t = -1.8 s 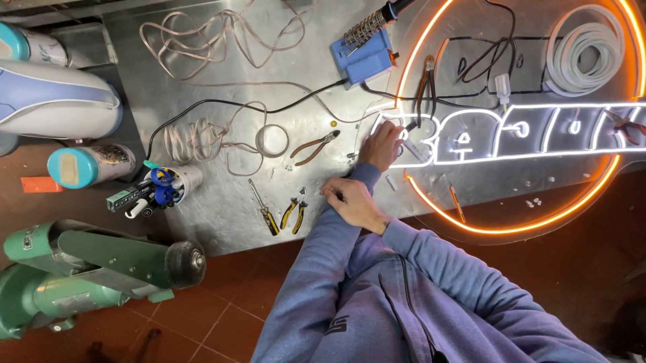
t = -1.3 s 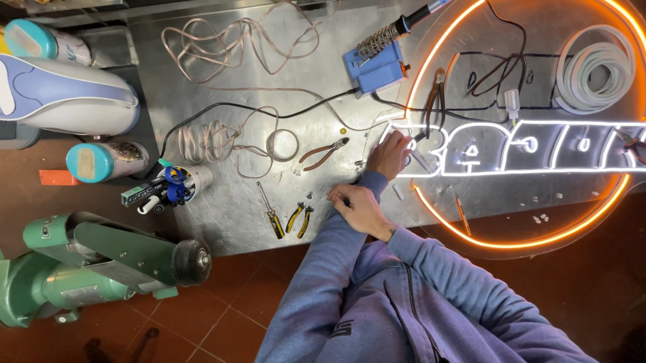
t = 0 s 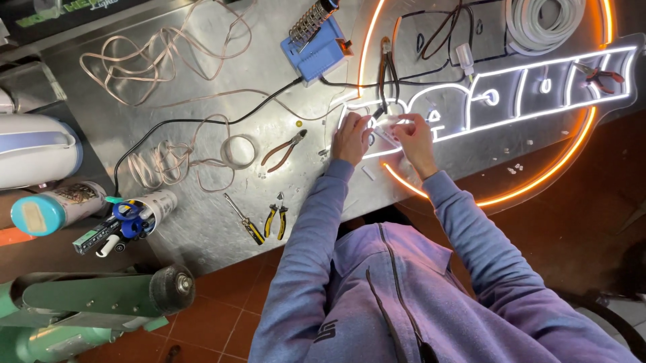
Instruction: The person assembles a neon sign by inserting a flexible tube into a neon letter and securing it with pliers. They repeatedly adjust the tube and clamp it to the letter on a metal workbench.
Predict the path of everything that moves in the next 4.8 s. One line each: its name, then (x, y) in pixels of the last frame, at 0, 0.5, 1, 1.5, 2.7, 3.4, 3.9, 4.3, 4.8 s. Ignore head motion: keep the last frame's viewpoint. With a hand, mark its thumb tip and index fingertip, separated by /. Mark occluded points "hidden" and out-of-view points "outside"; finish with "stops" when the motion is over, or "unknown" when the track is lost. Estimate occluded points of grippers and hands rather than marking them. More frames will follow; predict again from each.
small black block: (378, 113) (378, 113) (378, 113) (378, 113) (378, 113) (366, 109) (247, 144) stops
left hand: (372, 128)/(369, 118) (371, 128)/(368, 118) (370, 128)/(367, 119) (369, 129)/(367, 119) (369, 130)/(367, 120) (361, 127)/(358, 118) (301, 145)/(300, 133) (313, 142)/(314, 129) (324, 135)/(322, 123)
right hand: (395, 131)/(396, 119) (382, 122)/(396, 104) (381, 121)/(394, 107) (388, 126)/(398, 109) (385, 124)/(383, 117) (366, 115)/(369, 108) (299, 139)/(297, 131) (289, 130)/(283, 129) (279, 135)/(273, 130)

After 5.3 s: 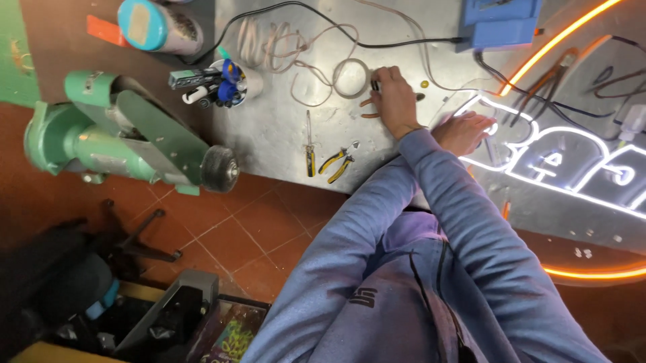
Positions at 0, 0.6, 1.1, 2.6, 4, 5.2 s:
black-handled pliers: (550, 81) (550, 81) (550, 81) (550, 81) (550, 81) (541, 111)
small black block: (376, 86) (414, 92) (510, 134) (588, 161) stops
short white flexible tube piece: (490, 149) (490, 149) hidden (495, 164) (504, 155) (502, 163)
left hand: (485, 137)/(490, 125) (497, 142)/(507, 128) (498, 143)/(507, 132) (500, 151)/(508, 139) (499, 149)/(505, 137) (492, 147)/(502, 134)
right hand: (376, 96)/(376, 78) (425, 105)/(429, 86) (511, 142)/(521, 138) (511, 176)/(514, 167) (513, 160)/(513, 150) (539, 138)/(564, 116)

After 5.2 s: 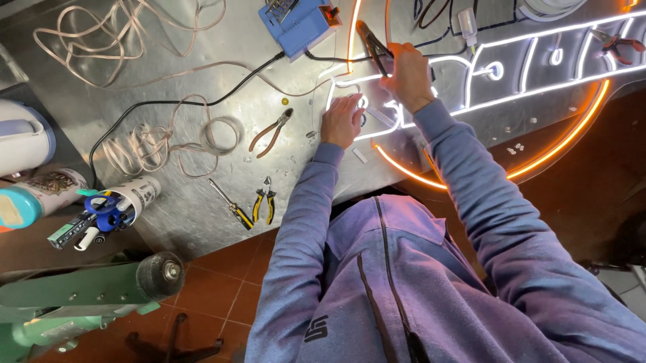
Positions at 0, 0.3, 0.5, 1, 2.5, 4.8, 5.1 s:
black-handled pliers: (378, 52) (391, 83) (390, 83) (383, 84) (385, 81) (331, 94) (331, 94)
orange-brown-handled cutters: (273, 131) (273, 131) (273, 131) (273, 131) (273, 131) (263, 142) (324, 69)
right hand: (387, 79)/(389, 50) (425, 97)/(402, 69) (426, 83)/(402, 68) (409, 93)/(393, 70) (421, 86)/(401, 59) (257, 148)/(252, 133) (309, 74)/(314, 53)

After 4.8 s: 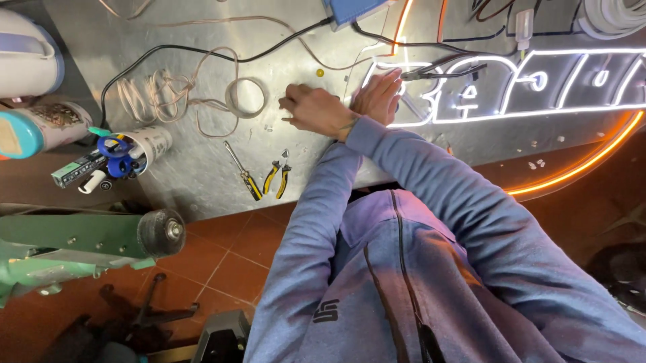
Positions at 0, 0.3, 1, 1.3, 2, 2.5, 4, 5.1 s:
orange-brown-handled cutters: (295, 109) (387, 42) (405, 36) (404, 34) (404, 32) (405, 34) (402, 44) (402, 44)
blue soldering station: (357, 6) (357, 6) (357, 6) (357, 6) (357, 6) (357, 6) outside (370, 0)
right hand: (289, 114)/(287, 97) (370, 44)/(382, 21) (396, 19)/outside (395, 13)/(415, 5) (392, 22)/(415, 5) (392, 27)/(416, 12) (387, 9)/outside (388, 5)/outside

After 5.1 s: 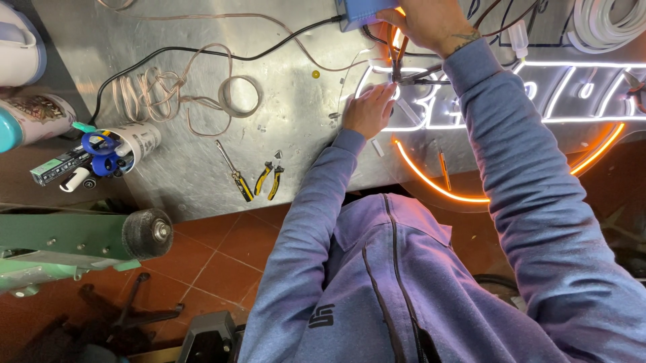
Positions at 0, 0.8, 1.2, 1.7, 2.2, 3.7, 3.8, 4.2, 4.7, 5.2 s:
orange-brown-handled cutters: (397, 53) (397, 53) (397, 53) (397, 53) (397, 53) (406, 50) (411, 49) (416, 65) stops
blue soldering station: (366, 9) (369, 9) (369, 9) (369, 9) (369, 9) (369, 9) (369, 9) (355, 1) stops
left hand: (390, 101)/(393, 83) (391, 101)/(391, 85) (395, 101)/(394, 88) (396, 101)/(396, 88) (397, 103)/(392, 93) (399, 64)/(394, 44) (398, 60)/(389, 38) (431, 14)/outside (422, 14)/outside (418, 24)/outside
right hand: (384, 15)/(392, 5) (425, 71)/(422, 58) (404, 94)/(401, 88) (399, 95)/(397, 89) (405, 93)/(403, 88) (409, 95)/(406, 92) stops

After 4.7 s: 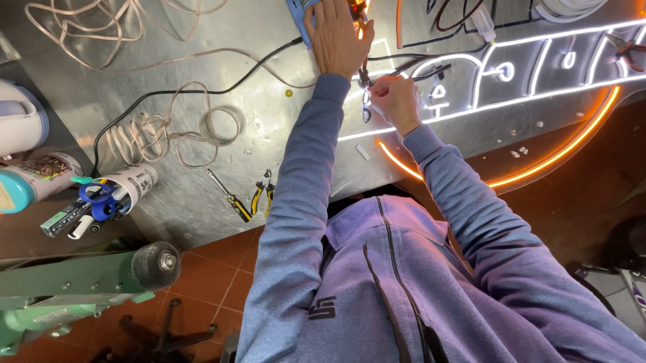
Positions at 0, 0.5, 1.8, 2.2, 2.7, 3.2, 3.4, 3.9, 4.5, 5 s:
left hand: (369, 17)/outside (368, 27)/outside (360, 35)/(361, 33) (357, 37)/(363, 26) (351, 30)/(362, 13) (354, 27)/outside (356, 28)/outside (353, 28)/(353, 3) (353, 31)/outside (353, 34)/(355, 6)

